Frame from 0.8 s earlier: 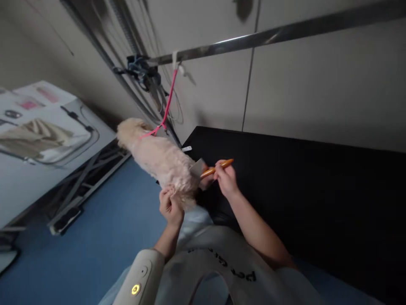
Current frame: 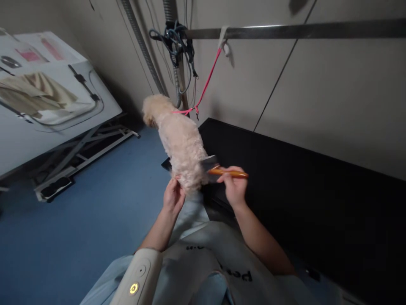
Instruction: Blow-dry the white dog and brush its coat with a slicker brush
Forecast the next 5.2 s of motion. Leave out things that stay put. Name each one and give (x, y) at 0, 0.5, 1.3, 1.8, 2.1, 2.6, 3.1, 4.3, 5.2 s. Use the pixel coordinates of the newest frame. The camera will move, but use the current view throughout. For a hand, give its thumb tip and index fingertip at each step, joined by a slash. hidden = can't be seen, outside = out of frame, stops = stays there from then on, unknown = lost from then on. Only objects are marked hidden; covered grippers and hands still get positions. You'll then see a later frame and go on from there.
slicker brush with orange handle: (218, 171) (208, 183) (197, 178) (202, 198) (198, 208) (209, 185) (210, 180) (226, 192) (220, 189)
small white dog: (180, 141) (178, 133) (179, 125) (177, 128) (177, 126) (175, 124) (171, 123) stops
left hand: (177, 175)/(177, 178) (182, 174)/(183, 170) (186, 170)/(191, 169) (189, 172)/(193, 173) (189, 171)/(192, 172) (190, 171)/(193, 170) (194, 172)/(197, 168) (196, 176)/(199, 167) (195, 174)/(199, 166)
right hand: (221, 177)/(222, 177) (223, 183)/(224, 186) (200, 201)/(198, 204) (204, 204)/(200, 206) (203, 210)/(197, 212) (215, 195)/(205, 185) (218, 187)/(211, 179) (225, 192)/(220, 189) (224, 193)/(220, 189)

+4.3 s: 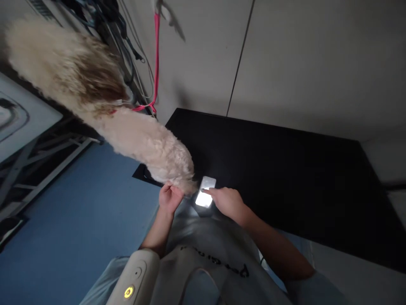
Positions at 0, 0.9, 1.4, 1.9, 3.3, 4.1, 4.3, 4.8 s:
slicker brush with orange handle: (207, 191) (201, 190) (186, 184) (214, 192) (205, 173) (188, 159) (191, 160) (204, 163)
small white dog: (124, 129) (121, 131) (122, 128) (125, 126) (115, 126) (113, 121) (113, 120) (119, 123)
left hand: (172, 182)/(174, 170) (171, 180)/(174, 170) (170, 181)/(173, 173) (168, 179)/(170, 168) (155, 156)/(152, 157) unknown
right hand: (206, 193)/(201, 189) (205, 193)/(201, 189) (201, 190)/(194, 182) (209, 192)/(208, 192) (208, 175)/(204, 168) (204, 169)/(199, 161) (204, 166)/(200, 159) (208, 167)/(205, 165)

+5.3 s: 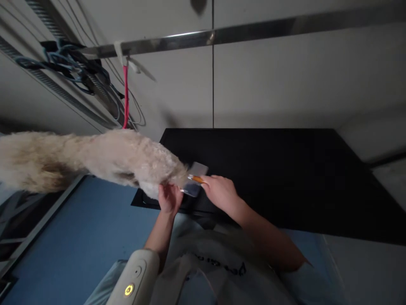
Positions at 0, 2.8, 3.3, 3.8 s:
slicker brush with orange handle: (197, 180) (200, 188) (205, 200) (206, 222)
small white dog: (111, 157) (124, 159) (125, 158) (127, 156)
left hand: (162, 182)/(173, 183) (163, 173)/(178, 165) unknown
right hand: (205, 183)/(201, 180) (202, 205)/(202, 207) (204, 206)/(203, 209) (205, 241)/(204, 229)

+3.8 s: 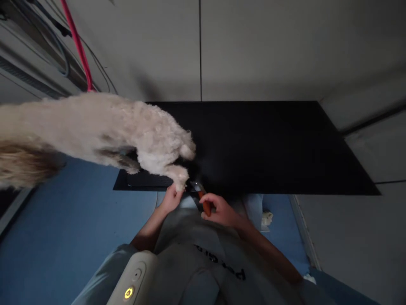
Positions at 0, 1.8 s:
slicker brush with orange handle: (200, 195) (170, 153)
left hand: (185, 189)/(184, 188) (173, 221)/(180, 216)
right hand: (201, 212)/(199, 202) (172, 154)/(174, 152)

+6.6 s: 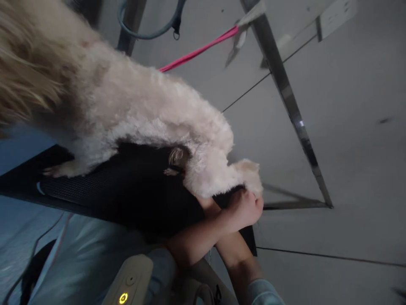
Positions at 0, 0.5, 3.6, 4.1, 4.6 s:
slicker brush with orange handle: hidden (188, 181) outside outside outside
small white dog: (136, 102) (173, 126) (120, 194) (115, 240) (97, 209)
left hand: (265, 197)/(263, 207) (207, 213)/(196, 212) outside/(112, 256) outside/(139, 263) (99, 245)/(146, 216)

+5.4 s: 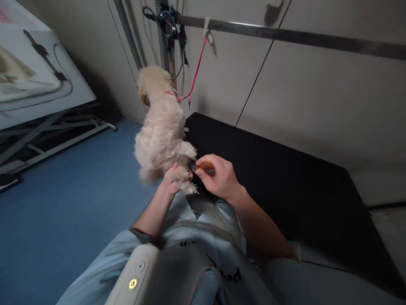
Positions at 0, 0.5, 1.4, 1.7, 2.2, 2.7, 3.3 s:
slicker brush with orange handle: (193, 166) (194, 163) (174, 179) (169, 174) (175, 182) (175, 172) (192, 144)
small white dog: (162, 127) (160, 123) (160, 118) (160, 120) (174, 120) (168, 109) (171, 107)
left hand: (181, 158)/(189, 159) (175, 181)/(182, 177) (171, 194)/(166, 192) (166, 192)/(161, 189) (180, 203)/(176, 203) (181, 185)/(175, 189) (182, 189)/(180, 189)
right hand: (190, 175)/(190, 170) (192, 169)/(193, 164) (179, 167)/(182, 162) (179, 159)/(181, 158) (181, 164)/(183, 162) (182, 159)/(185, 154) (188, 147)/(191, 145)

